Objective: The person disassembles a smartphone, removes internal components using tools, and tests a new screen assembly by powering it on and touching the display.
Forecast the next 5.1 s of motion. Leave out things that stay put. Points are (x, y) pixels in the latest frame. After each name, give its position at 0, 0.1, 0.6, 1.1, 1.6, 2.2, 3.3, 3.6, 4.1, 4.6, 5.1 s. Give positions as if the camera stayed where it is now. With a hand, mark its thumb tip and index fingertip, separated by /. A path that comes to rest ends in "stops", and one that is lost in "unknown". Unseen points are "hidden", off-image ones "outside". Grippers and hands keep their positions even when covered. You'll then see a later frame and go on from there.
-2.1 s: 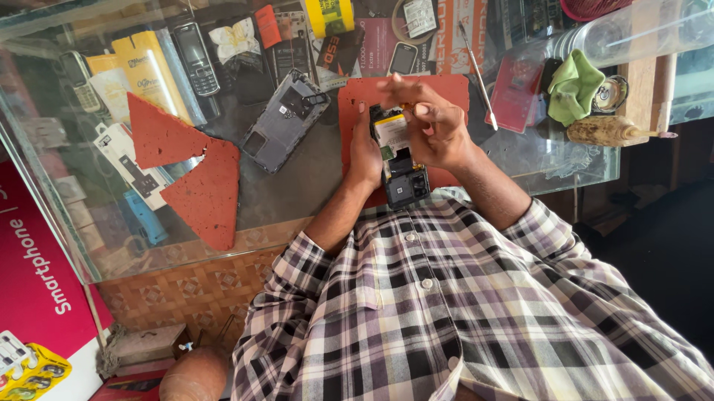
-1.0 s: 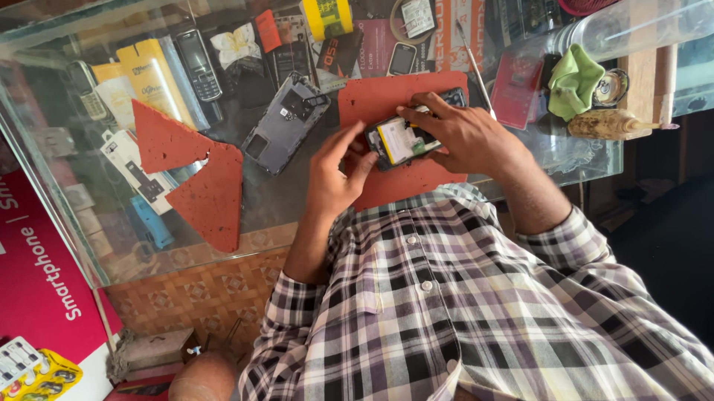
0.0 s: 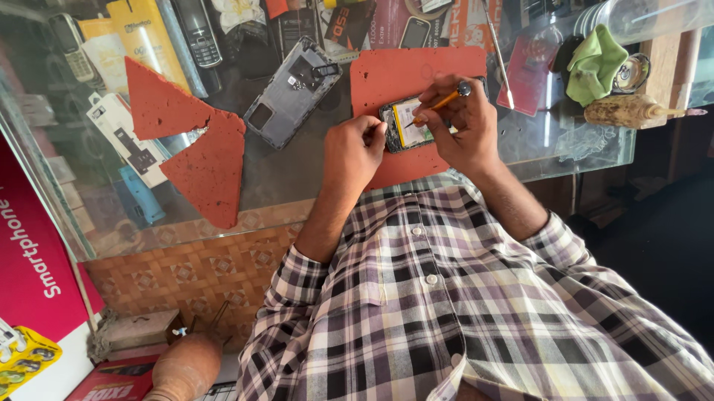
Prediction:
orange precision screwdriver: (441, 104) (440, 106) (414, 117) (391, 125) (386, 126) (385, 125) (388, 125) (393, 124) (392, 126) (390, 131) (400, 143)
left hand: (385, 124)/(379, 129) (385, 131)/(380, 131) (384, 129)/(374, 133) (392, 169)/(360, 111) (391, 157)/(378, 106) (394, 158)/(378, 108) (400, 156)/(369, 104) (399, 156)/(381, 108) (402, 156)/(366, 101) (398, 154)/(363, 101) (396, 150)/(360, 101)
right hand: (425, 113)/(441, 82) (421, 112)/(441, 74) (403, 123)/(434, 100) (391, 137)/(398, 114) (392, 138)/(379, 136) (381, 138)/(385, 123) (396, 132)/(392, 126) (391, 128)/(398, 119) (393, 128)/(393, 124) (390, 134)/(389, 127) (392, 140)/(386, 133)

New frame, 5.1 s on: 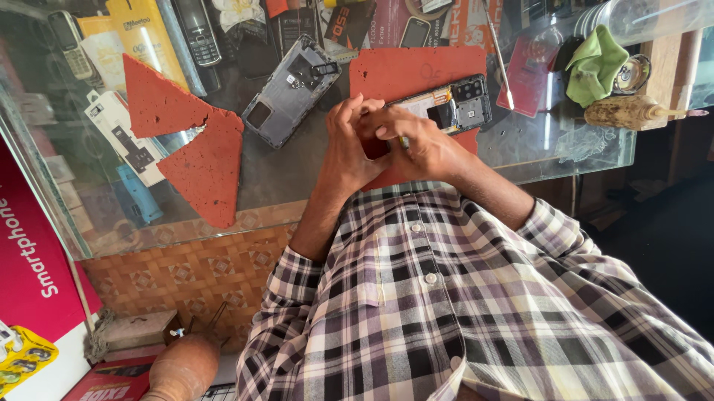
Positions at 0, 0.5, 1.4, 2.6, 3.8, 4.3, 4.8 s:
opened black smartphone: (435, 113) (435, 113) (401, 121) (432, 119) (407, 117) (373, 133) (384, 134)
orange precision screwdriver: (399, 137) (400, 139) (553, 26) (585, 32) (585, 32) (585, 32) (576, 38)
left hand: (395, 148)/(360, 97) (395, 148)/(359, 97) (414, 159)/(341, 100) (450, 152)/(410, 79) (414, 139)/(366, 67) (335, 92)/(375, 69) (348, 82)/(393, 69)
right hand: (391, 136)/(385, 129) (384, 133)/(384, 121) (528, 76)/(527, 66) (449, 141)/(440, 112) (510, 75)/(504, 65) (516, 62)/(519, 51) (553, 67)/(570, 60)

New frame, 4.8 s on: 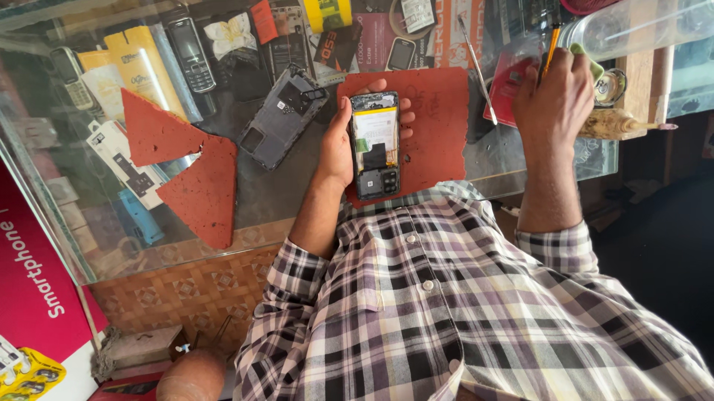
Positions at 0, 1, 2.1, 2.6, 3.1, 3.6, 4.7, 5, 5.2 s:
opened black smartphone: (376, 146) (376, 149) (386, 155) (384, 156) (383, 153) (376, 151) (398, 149) stops
orange precision screwdriver: (551, 51) (458, 97) (417, 104) (413, 104) (415, 110) (396, 116) (420, 103) (427, 96) (428, 95)
left hand: (340, 98)/(382, 83) (344, 95)/(392, 96) (367, 94)/(403, 108) (362, 94)/(394, 111) (357, 96)/(384, 102) (349, 97)/(376, 102) (365, 101)/(402, 88) (368, 101)/(397, 93) (369, 101)/(398, 95)
right hand: (537, 75)/(553, 68) (448, 95)/(475, 76) (408, 105)/(436, 88) (403, 105)/(432, 90) (395, 113)/(421, 104) (379, 118)/(402, 109) (409, 104)/(447, 90) stops

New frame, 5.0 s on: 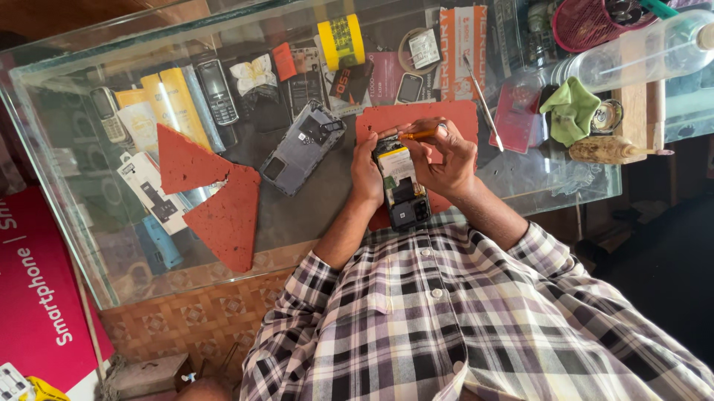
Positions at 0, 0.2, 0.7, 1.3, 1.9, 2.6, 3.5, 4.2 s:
orange precision screwdriver: (419, 135) (419, 137) (398, 141) (406, 140) (405, 139) (403, 133) (401, 135) (397, 140)
left hand: (372, 135)/(399, 128) (373, 135)/(400, 130) (369, 139)/(377, 136) (369, 135)/(388, 130) (367, 132)/(387, 126) (370, 135)/(392, 130) stops
right hand: (411, 140)/(442, 125) (409, 140)/(438, 125) (390, 154)/(409, 143) (391, 142)/(410, 133) (391, 151)/(416, 138) (395, 136)/(410, 123) (390, 135)/(406, 126) (392, 146)/(402, 136)

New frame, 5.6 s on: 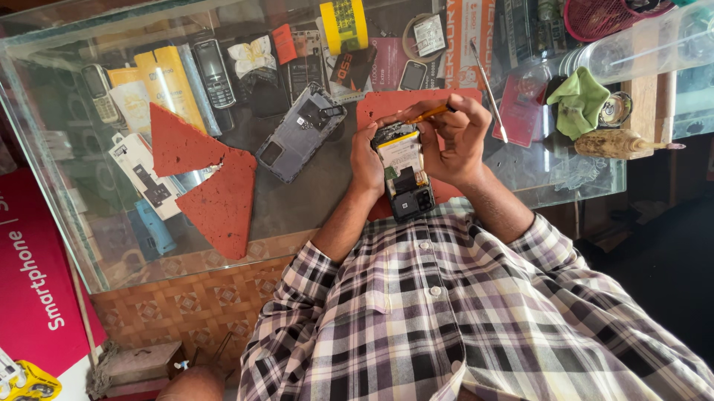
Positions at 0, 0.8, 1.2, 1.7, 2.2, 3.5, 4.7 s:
orange precision screwdriver: (428, 114) (319, 67) (314, 55) (319, 59) (326, 54) (413, 121) (458, 87)
left hand: (370, 125)/(396, 118) (368, 122)/(383, 113) (365, 122)/(377, 108) (367, 123)/(382, 111) (367, 123)/(381, 112) (371, 114)/(400, 113) (369, 118)/(406, 109)
right hand: (423, 124)/(452, 97) (319, 84)/(320, 70) (318, 82)/(315, 66) (322, 79)/(319, 66) (322, 71)/(324, 56) (410, 126)/(425, 113) (445, 97)/(487, 67)

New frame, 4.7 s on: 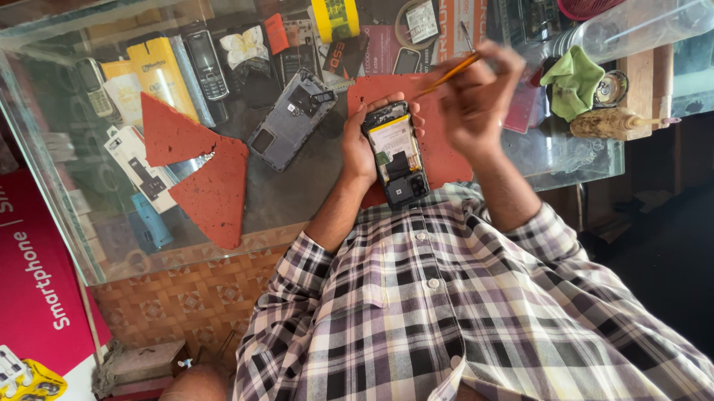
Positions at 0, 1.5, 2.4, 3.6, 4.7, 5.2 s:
opened black smartphone: (396, 155) (413, 142) (423, 136) (436, 114) (388, 101) (399, 110)
orange precision screwdriver: (451, 74) (522, 88) stops
left hand: (361, 108)/(400, 98) (442, 174)/(400, 87) (442, 159)/(446, 103) (444, 147)/(371, 73) (407, 102)/(377, 83) (426, 123)/(384, 72)
right hand: (439, 85)/(481, 51) (435, 163)/(426, 137) (470, 150)/(456, 119) (505, 120)/(496, 105) (436, 141)/(439, 133) (441, 127)/(433, 109)

